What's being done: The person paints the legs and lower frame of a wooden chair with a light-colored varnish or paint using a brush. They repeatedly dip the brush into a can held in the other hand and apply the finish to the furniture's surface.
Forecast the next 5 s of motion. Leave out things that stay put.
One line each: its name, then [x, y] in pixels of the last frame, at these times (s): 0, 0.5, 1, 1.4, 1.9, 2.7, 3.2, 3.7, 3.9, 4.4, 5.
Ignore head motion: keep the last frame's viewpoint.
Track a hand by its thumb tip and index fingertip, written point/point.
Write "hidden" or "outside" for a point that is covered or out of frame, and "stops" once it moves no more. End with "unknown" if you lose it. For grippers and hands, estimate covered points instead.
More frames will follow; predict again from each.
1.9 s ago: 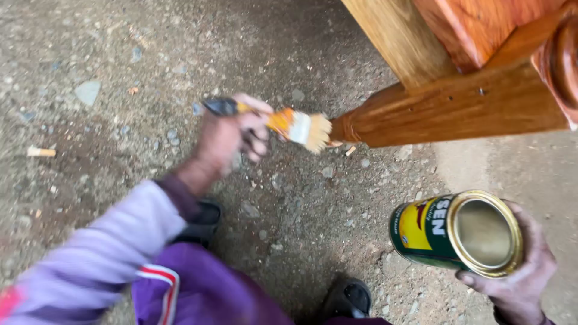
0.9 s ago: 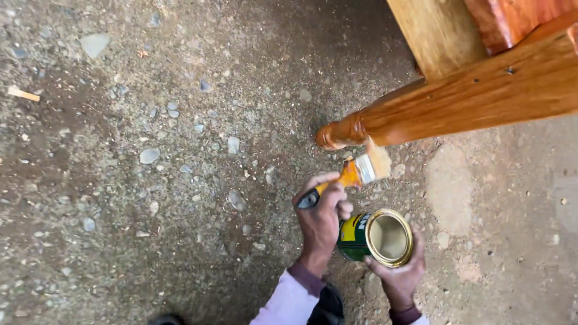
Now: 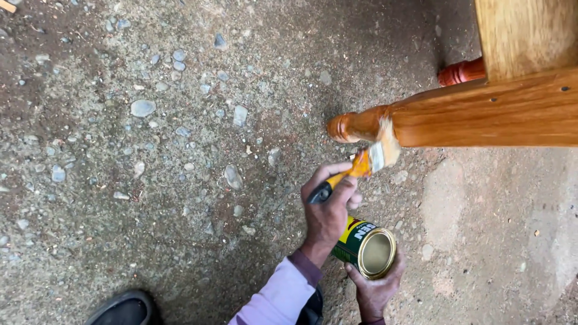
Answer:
paintbrush with orange and black handle: [359, 165] [344, 159] [340, 160] [371, 175] [358, 169] [331, 159] [344, 157] [332, 156] [319, 168] [319, 161] [317, 168]
left hand: [348, 177]/[349, 168] [338, 179]/[338, 168] [335, 179]/[334, 168] [352, 185]/[352, 175] [354, 186]/[351, 172] [330, 174]/[326, 161] [338, 176]/[333, 161] [320, 160]/[325, 150] [315, 180]/[315, 168] [314, 173]/[308, 159] [314, 179]/[309, 166]
right hand: [347, 264]/[395, 247] [345, 263]/[397, 249] [346, 265]/[398, 248] [345, 266]/[398, 250] [348, 268]/[399, 250] [342, 265]/[395, 248] [340, 265]/[390, 246] [343, 268]/[393, 251] [340, 267]/[392, 251] [341, 271]/[394, 254] [343, 275]/[396, 257]

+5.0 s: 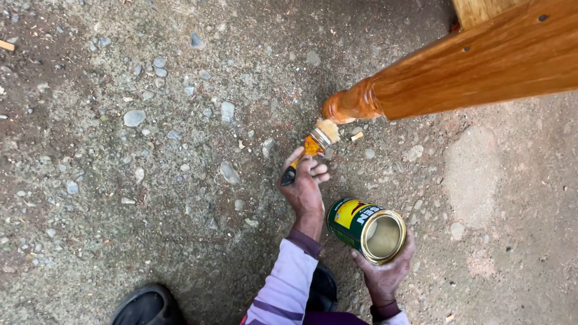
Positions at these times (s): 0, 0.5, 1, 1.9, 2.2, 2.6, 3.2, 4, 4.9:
paintbrush with orange and black handle: [311, 147] [317, 140] [363, 176] [343, 168] [334, 174] [315, 144] [315, 161] [316, 145] [385, 170]
open green and yellow varnish can: [368, 231] [368, 231] [375, 241] [376, 244] [384, 247] [388, 249] [379, 248] [369, 249] [394, 269]
left hand: [308, 159]/[303, 146] [315, 153]/[311, 141] [358, 197]/[362, 173] [336, 185]/[346, 170] [326, 190]/[333, 176] [307, 172]/[309, 160] [304, 169]/[301, 157] [304, 152]/[304, 140] [375, 193]/[389, 178]
right hand: [352, 250]/[408, 228] [353, 251]/[409, 230] [355, 257]/[407, 238] [349, 260]/[410, 247] [355, 258]/[417, 249] [359, 259]/[421, 251] [352, 260]/[418, 252] [348, 259]/[405, 256] [366, 278]/[432, 280]

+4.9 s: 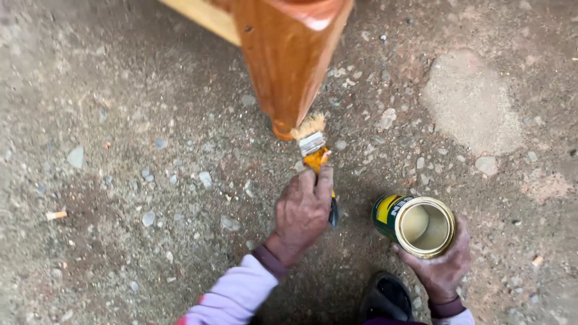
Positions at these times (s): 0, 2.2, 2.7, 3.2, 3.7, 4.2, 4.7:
paintbrush with orange and black handle: [317, 161] [307, 162] [311, 168] [297, 185] [235, 216] [241, 189] [267, 188]
open green and yellow varnish can: [415, 226] hidden [487, 85] [449, 115] [407, 173] [404, 176] [404, 180]
left hand: [322, 183]/[323, 164] [304, 185]/[309, 163] [316, 194]/[316, 176] [310, 199]/[296, 183] [233, 232]/[226, 221] [247, 200]/[238, 192] [269, 199]/[261, 191]

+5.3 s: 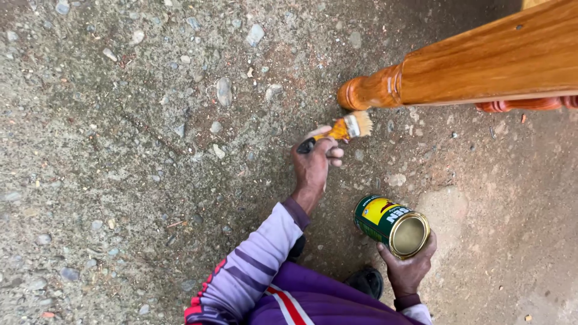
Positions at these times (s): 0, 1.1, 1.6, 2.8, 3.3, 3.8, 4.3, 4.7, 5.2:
paintbrush with orange and black handle: [338, 132] [412, 145] [422, 138] [403, 134] [410, 126] [402, 138] [428, 133] [387, 118] [370, 132]
open green and yellow varnish can: [393, 227] [398, 223] [411, 233] [424, 228] [427, 227] [428, 225] [423, 224] stops
left hand: [326, 139]/[325, 125] [409, 163]/[408, 157] [436, 138]/[431, 130] [414, 138]/[407, 130] [420, 133]/[418, 121] [413, 143]/[407, 134] [424, 136]/[426, 124] [373, 157]/[370, 153] [357, 163]/[354, 160]
right hand: [379, 243]/[430, 228] [376, 239]/[423, 218] [391, 244]/[437, 224] [401, 243]/[448, 223] [403, 240]/[452, 222] [404, 238]/[453, 221] [399, 237]/[447, 220] stops

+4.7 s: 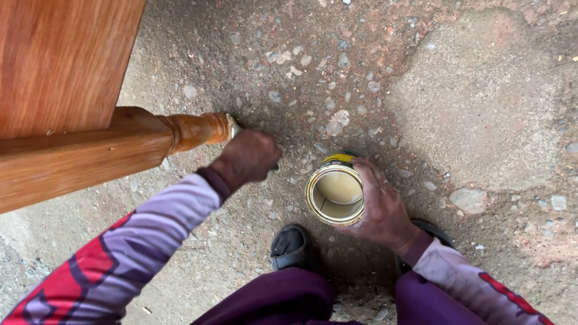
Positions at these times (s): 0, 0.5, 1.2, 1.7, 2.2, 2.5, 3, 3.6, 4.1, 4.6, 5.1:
paintbrush with orange and black handle: [236, 130] [249, 145] [277, 100] [270, 72] [233, 81] [244, 28] [241, 106] [270, 93] [240, 139] [221, 161] [224, 181]
left hand: [266, 161]/[264, 159] [268, 173]/[257, 177] [269, 112]/[262, 107] [260, 82]/[254, 73] [255, 51]/[241, 43] [247, 45]/[228, 31] [257, 71]/[248, 68] [260, 108]/[254, 101] [257, 160]/[253, 159] [255, 171]/[247, 173] [245, 214]/[239, 208]

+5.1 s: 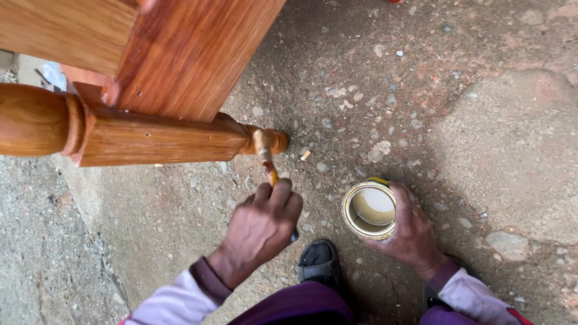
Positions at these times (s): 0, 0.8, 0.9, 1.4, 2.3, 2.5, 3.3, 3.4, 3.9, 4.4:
paintbrush with orange and black handle: [271, 173] [247, 184] [257, 182] [245, 199] [204, 205] [170, 204] [138, 206] [167, 198] [155, 213] [120, 228]
open green and yellow varnish can: [370, 209] [372, 212] [371, 210] [369, 212] [375, 215] [375, 215] [373, 217] [372, 218] [379, 220] [379, 218]
left hand: [284, 206]/[280, 200] [280, 204]/[273, 197] [284, 203]/[278, 198] [265, 217]/[265, 211] [232, 226]/[231, 213] [213, 214]/[211, 209] [185, 226]/[183, 211] [209, 208]/[205, 201] [202, 223]/[200, 223] [176, 250]/[161, 245]

